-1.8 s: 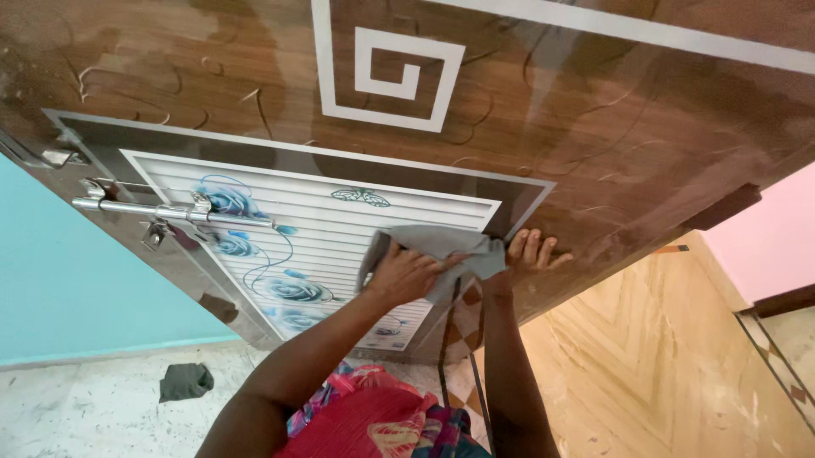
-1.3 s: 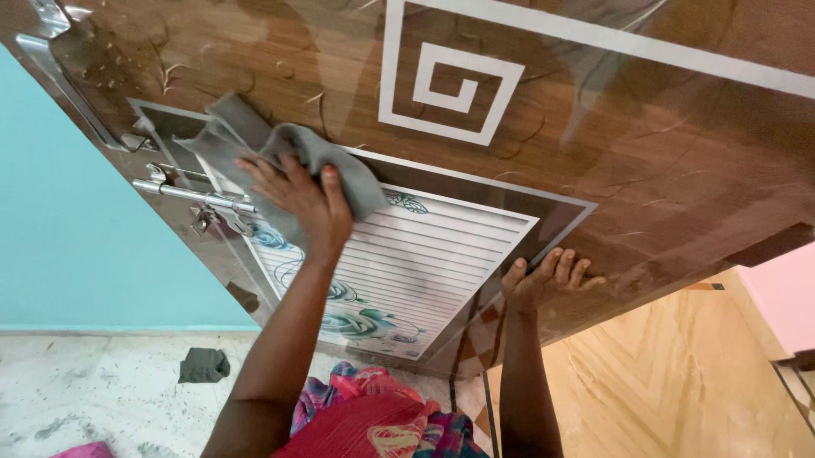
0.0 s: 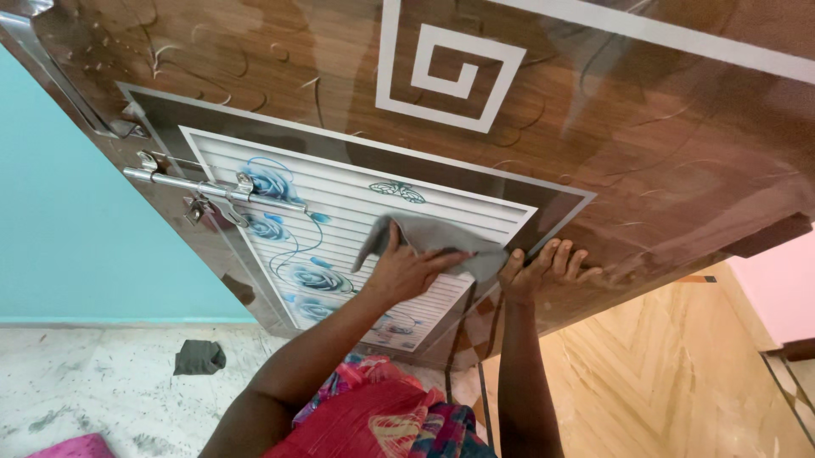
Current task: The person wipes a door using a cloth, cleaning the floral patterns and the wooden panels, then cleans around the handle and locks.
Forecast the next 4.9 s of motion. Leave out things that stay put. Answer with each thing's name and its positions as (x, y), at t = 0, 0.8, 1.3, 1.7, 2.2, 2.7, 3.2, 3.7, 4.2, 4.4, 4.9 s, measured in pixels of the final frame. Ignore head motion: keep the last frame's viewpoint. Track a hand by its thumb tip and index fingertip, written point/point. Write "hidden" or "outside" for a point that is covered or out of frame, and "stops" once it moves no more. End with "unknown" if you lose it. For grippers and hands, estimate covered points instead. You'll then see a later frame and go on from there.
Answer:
grey cleaning cloth: (427, 244) (295, 238) (393, 238) (285, 158) (411, 234) (331, 167) (401, 213) (316, 248) (262, 227) (280, 255) (334, 261)
left hand: (442, 273)/(468, 253) (316, 230)/(273, 219) (414, 265)/(427, 236) (326, 152)/(267, 112) (434, 267)/(454, 237) (368, 173)/(332, 130) (424, 233)/(433, 199) (345, 248)/(308, 223) (266, 208)/(225, 210) (289, 230)/(253, 220) (342, 291)/(343, 256)
right hand: (521, 251)/(556, 239) (520, 247)/(556, 235) (519, 248)/(555, 236) (518, 244)/(555, 234) (520, 247)/(554, 234) (520, 246)/(555, 234) (519, 247)/(554, 235) (520, 244)/(555, 233) (521, 246)/(558, 235) (521, 245)/(558, 234) (347, 297)/(344, 285)

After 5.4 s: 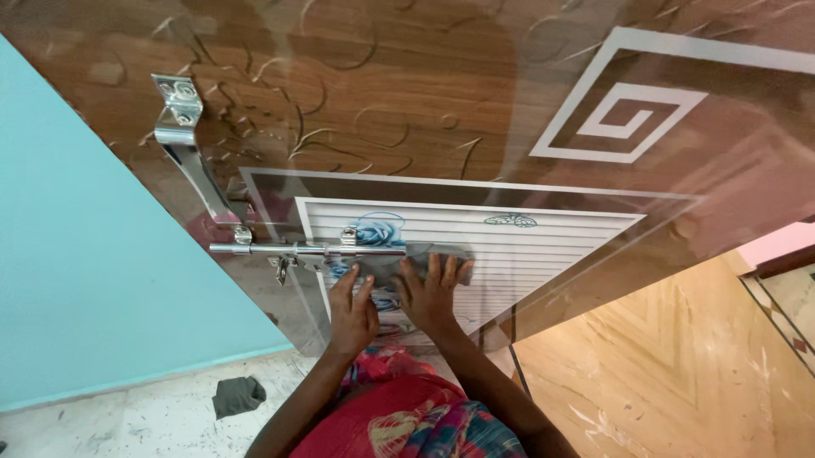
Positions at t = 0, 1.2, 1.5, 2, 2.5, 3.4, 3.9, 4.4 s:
grey cleaning cloth: (414, 267) (572, 237) (639, 233) (585, 291) (507, 274) (645, 246) (673, 209) (551, 174)
left hand: (366, 295)/(370, 276) (432, 282)/(438, 261) (445, 277)/(447, 257) (449, 275)/(451, 255) (442, 277)/(446, 255) (470, 249)/(461, 206) (470, 247)/(462, 208) (460, 253)/(453, 212)
right hand: (394, 279)/(403, 261) (547, 240)/(562, 223) (606, 236)/(612, 223) (570, 291)/(580, 275) (480, 281)/(469, 255) (592, 249)/(684, 214) (583, 213)/(716, 164) (495, 210)/(479, 155)

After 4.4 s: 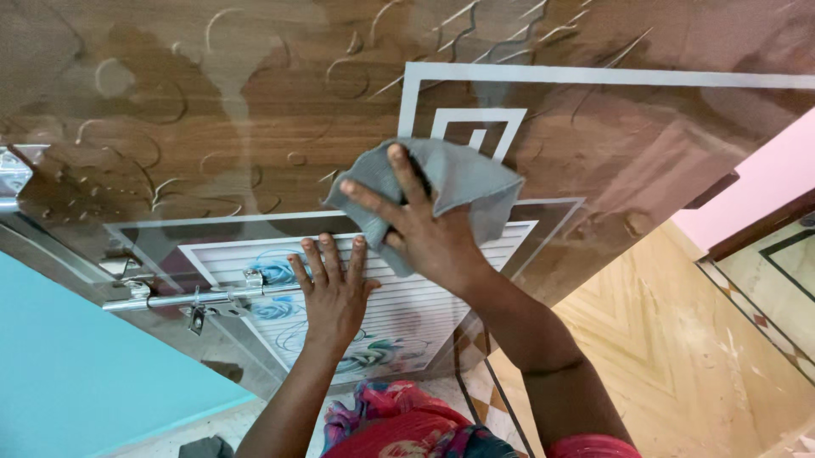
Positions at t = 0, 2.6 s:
grey cleaning cloth: (430, 197) (480, 108)
left hand: (379, 280)/(359, 242) (346, 211)/(320, 176)
right hand: (390, 237)/(349, 189) (468, 90)/(513, 27)

